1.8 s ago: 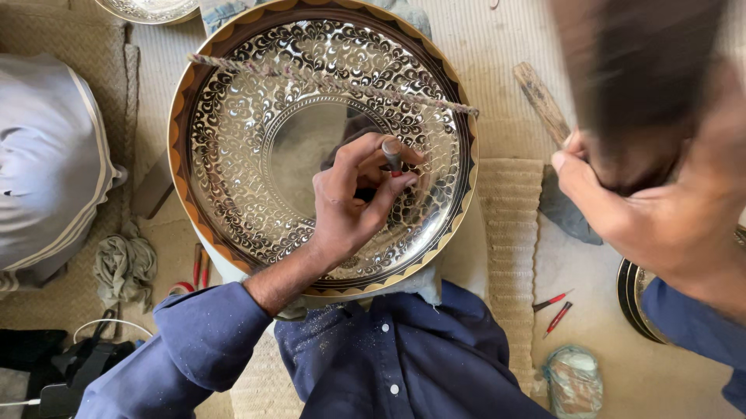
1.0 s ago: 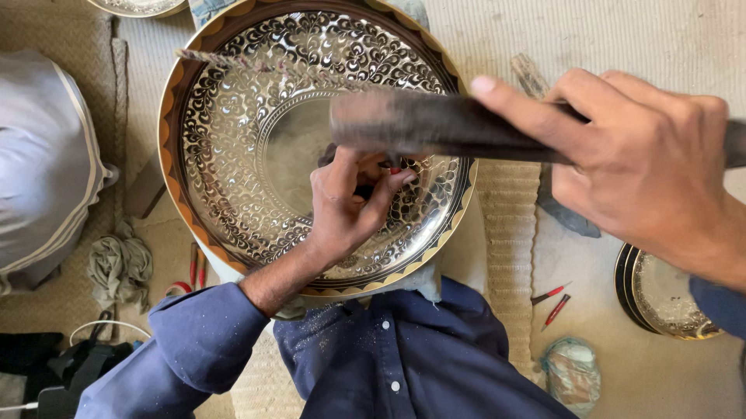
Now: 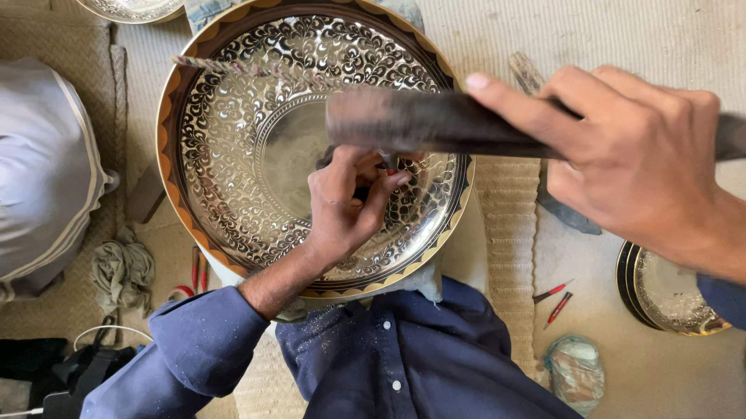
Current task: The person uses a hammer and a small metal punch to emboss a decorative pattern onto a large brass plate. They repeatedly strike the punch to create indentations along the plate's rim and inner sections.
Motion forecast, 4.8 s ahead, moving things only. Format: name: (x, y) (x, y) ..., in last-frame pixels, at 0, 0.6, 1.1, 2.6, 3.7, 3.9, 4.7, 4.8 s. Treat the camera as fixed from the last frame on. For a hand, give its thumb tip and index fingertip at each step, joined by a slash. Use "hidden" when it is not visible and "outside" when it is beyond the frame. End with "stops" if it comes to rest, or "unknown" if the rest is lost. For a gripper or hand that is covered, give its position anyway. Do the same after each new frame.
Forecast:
dark wooden mallet stick: (495, 125) (484, 120) (557, 157) (616, 108) (519, 136) (559, 125) (688, 258) (681, 305)
metal punch with red tape: (389, 163) (391, 163) (442, 160) (442, 149) (439, 153) (425, 156) (455, 228) (457, 227)
left hand: (399, 172)/(386, 144) (398, 170)/(380, 131) (428, 179)/(455, 133) (424, 168)/(450, 123) (425, 169)/(448, 125) (429, 184)/(436, 138) (440, 242)/(478, 206) (438, 244)/(479, 207)
right hand: (545, 136)/(476, 83) (554, 128)/(517, 59) (532, 212)/(601, 152) (563, 183)/(604, 93) (571, 187)/(568, 116) (559, 193)/(604, 110) (608, 279)/(691, 250) (615, 286)/(680, 272)

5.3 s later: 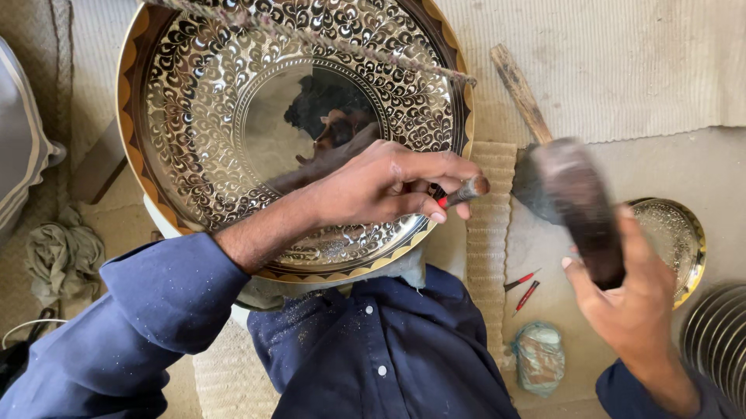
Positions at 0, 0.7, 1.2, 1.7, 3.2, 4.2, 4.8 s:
dark wooden mallet stick: (585, 212) (618, 180) (576, 186) (636, 161) (674, 217) (521, 140) (559, 120)
metal punch with red tape: (462, 193) (462, 190) (460, 190) (462, 193) (453, 173) (448, 168) (452, 164)
left hand: (451, 221)/(490, 186) (445, 214)/(476, 170) (446, 213)/(471, 173) (446, 218)/(469, 179) (440, 195)/(466, 156) (446, 192)/(459, 140) (445, 190)/(458, 141)
right hand: (577, 265)/(631, 216) (588, 234)/(635, 175) (603, 232)/(627, 158) (594, 226)/(631, 155) (614, 198)/(650, 193) (587, 185)/(593, 95) (599, 183)/(581, 102)

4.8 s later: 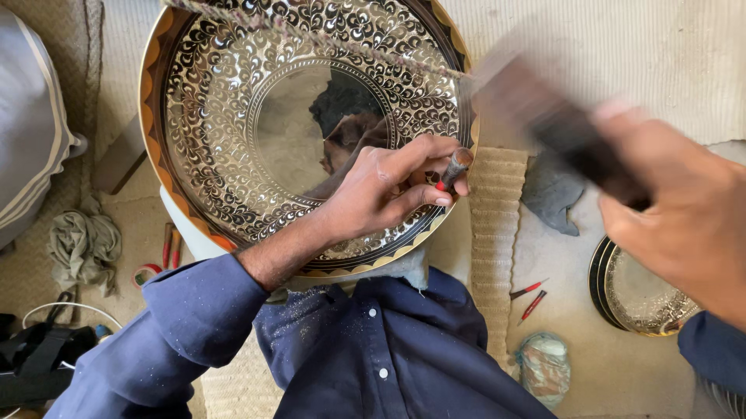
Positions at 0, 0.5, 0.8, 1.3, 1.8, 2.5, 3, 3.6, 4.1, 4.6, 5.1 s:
dark wooden mallet stick: (562, 130) (555, 137) (562, 112) (680, 193) (689, 131) (535, 127) (541, 135) (531, 143) (701, 107) (663, 93) (577, 86)
metal punch with red tape: (455, 171) (455, 174) (440, 150) (447, 176) (447, 168) (447, 166) (444, 168) (445, 173) (437, 158) stops
left hand: (447, 196)/(461, 148) (446, 196)/(465, 153) (445, 181)/(454, 129) (441, 195)/(464, 147) (444, 193)/(455, 144) (441, 189)/(452, 142) (442, 191)/(446, 149) (442, 192)/(447, 151) (435, 183)/(441, 131) (438, 177)/(438, 125) (436, 179)/(436, 131)
right hand: (602, 194)/(584, 113) (595, 200)/(602, 108) (595, 177)/(617, 100) (660, 169)/(682, 174) (610, 173)/(640, 164) (591, 184)/(570, 111) (599, 182)/(600, 102) (597, 170)/(596, 94) (631, 142)/(660, 134) (582, 151)/(606, 144) (580, 156)/(585, 77)

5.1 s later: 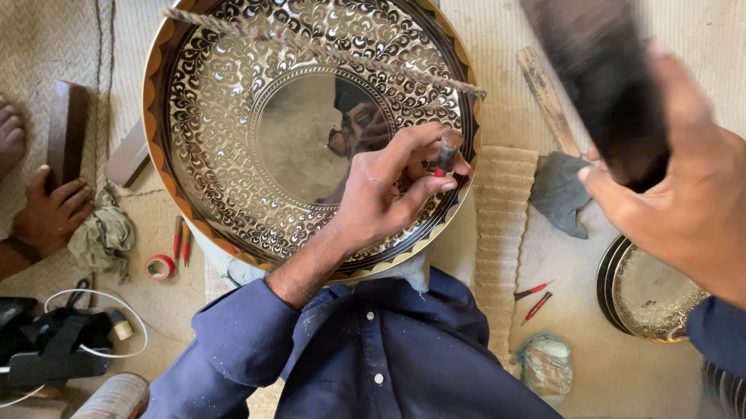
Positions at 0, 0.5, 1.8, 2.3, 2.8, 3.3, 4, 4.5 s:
dark wooden mallet stick: (597, 87) (526, 129) (543, 192) (678, 167) (486, 118) (477, 99) (550, 71) (492, 121)
metal punch with red tape: (446, 155) (443, 162) (423, 152) (427, 152) (423, 160) (423, 148) (425, 150) (425, 160)
left hand: (443, 180)/(444, 132) (442, 178)/(446, 128) (434, 173)/(416, 123) (431, 170)/(425, 123) (432, 168)/(411, 121) (436, 170)/(414, 131) (434, 167)/(422, 127) (432, 169)/(422, 126)
right hand: (597, 161)/(606, 78) (605, 162)/(597, 66) (464, 213)/(506, 192) (601, 166)/(704, 61) (577, 153)/(530, 71) (568, 142)/(530, 55) (554, 142)/(538, 35) (569, 138)/(506, 93)

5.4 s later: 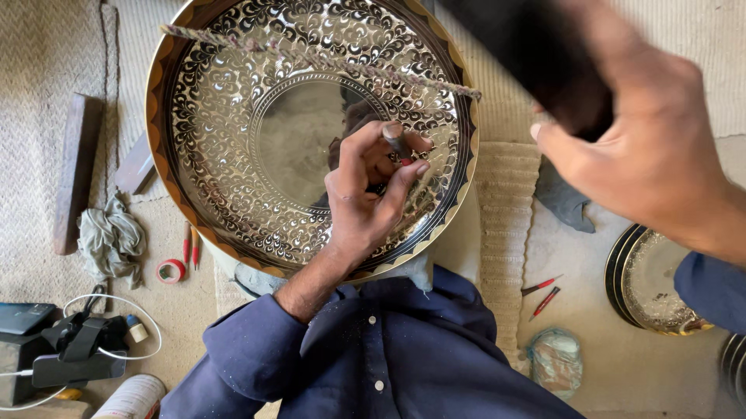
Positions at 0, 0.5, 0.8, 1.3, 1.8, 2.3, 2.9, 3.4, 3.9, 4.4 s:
dark wooden mallet stick: (536, 58) (480, 63) (458, 108) (446, 72) (487, 55) (449, 111) (535, 224) (499, 272) (500, 280) (502, 280)
metal punch with red tape: (399, 144) (401, 145) (401, 151) (396, 144) (398, 143) (403, 155) (197, 270) (118, 287) (88, 232) (101, 239)
left hand: (415, 163)/(392, 125) (412, 162)/(389, 128) (411, 161)/(388, 124) (412, 159)/(389, 121) (410, 160)/(388, 126) (414, 161)/(393, 122) (235, 263)/(168, 260) (150, 274)/(85, 279) (122, 226)/(58, 219) (135, 238)/(72, 225)
right hand: (541, 118)/(533, 18) (550, 130)/(497, 25) (561, 130)/(486, 56) (547, 126)/(503, 36) (541, 121)/(501, 23) (570, 131)/(483, 71) (500, 232)/(518, 223) (511, 271)/(502, 254) (517, 279)/(507, 261) (514, 280)/(507, 260)

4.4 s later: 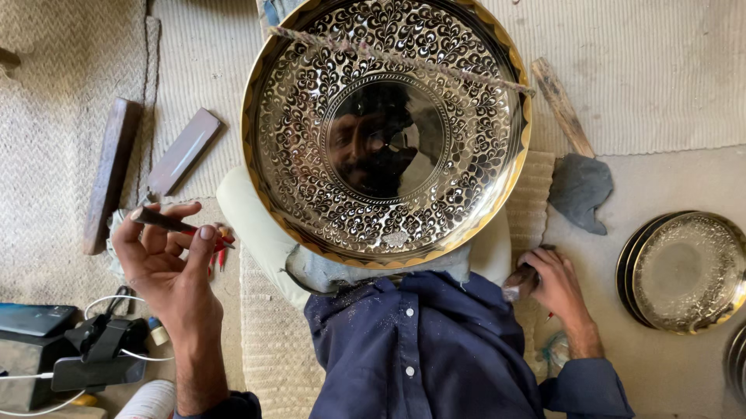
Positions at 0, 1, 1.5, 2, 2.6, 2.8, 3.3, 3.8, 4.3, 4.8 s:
large engraved brass plate: (386, 130) (378, 107) (377, 105) (374, 113) (381, 105) (378, 104) (379, 117) (375, 114) (380, 121) (388, 127)
dark wooden mallet stick: (525, 277) (538, 265) (538, 265) (538, 265) (538, 265) (538, 265) (538, 265) (538, 265) (538, 265) (523, 264)
metal punch with red tape: (181, 227) outside outside outside (244, 2) (243, 1) (243, 4) (320, 156) (309, 131) (351, 156)
left hand: (209, 227)/(157, 212) (244, 16)/outside (258, 23)/outside (237, 6)/outside (244, 9)/outside (246, 6)/outside (235, 20)/outside (311, 153)/(304, 138) (308, 128)/(311, 109) (361, 185)/(352, 147)
right hand: (531, 281)/(524, 262) (535, 122)/(531, 123) (511, 113)/(519, 128) (491, 176)/(490, 186) (513, 105)/(526, 125) (507, 123)/(518, 144) (506, 156)/(514, 168) (509, 132)/(517, 148) (505, 174)/(507, 175) (532, 280)/(525, 245)

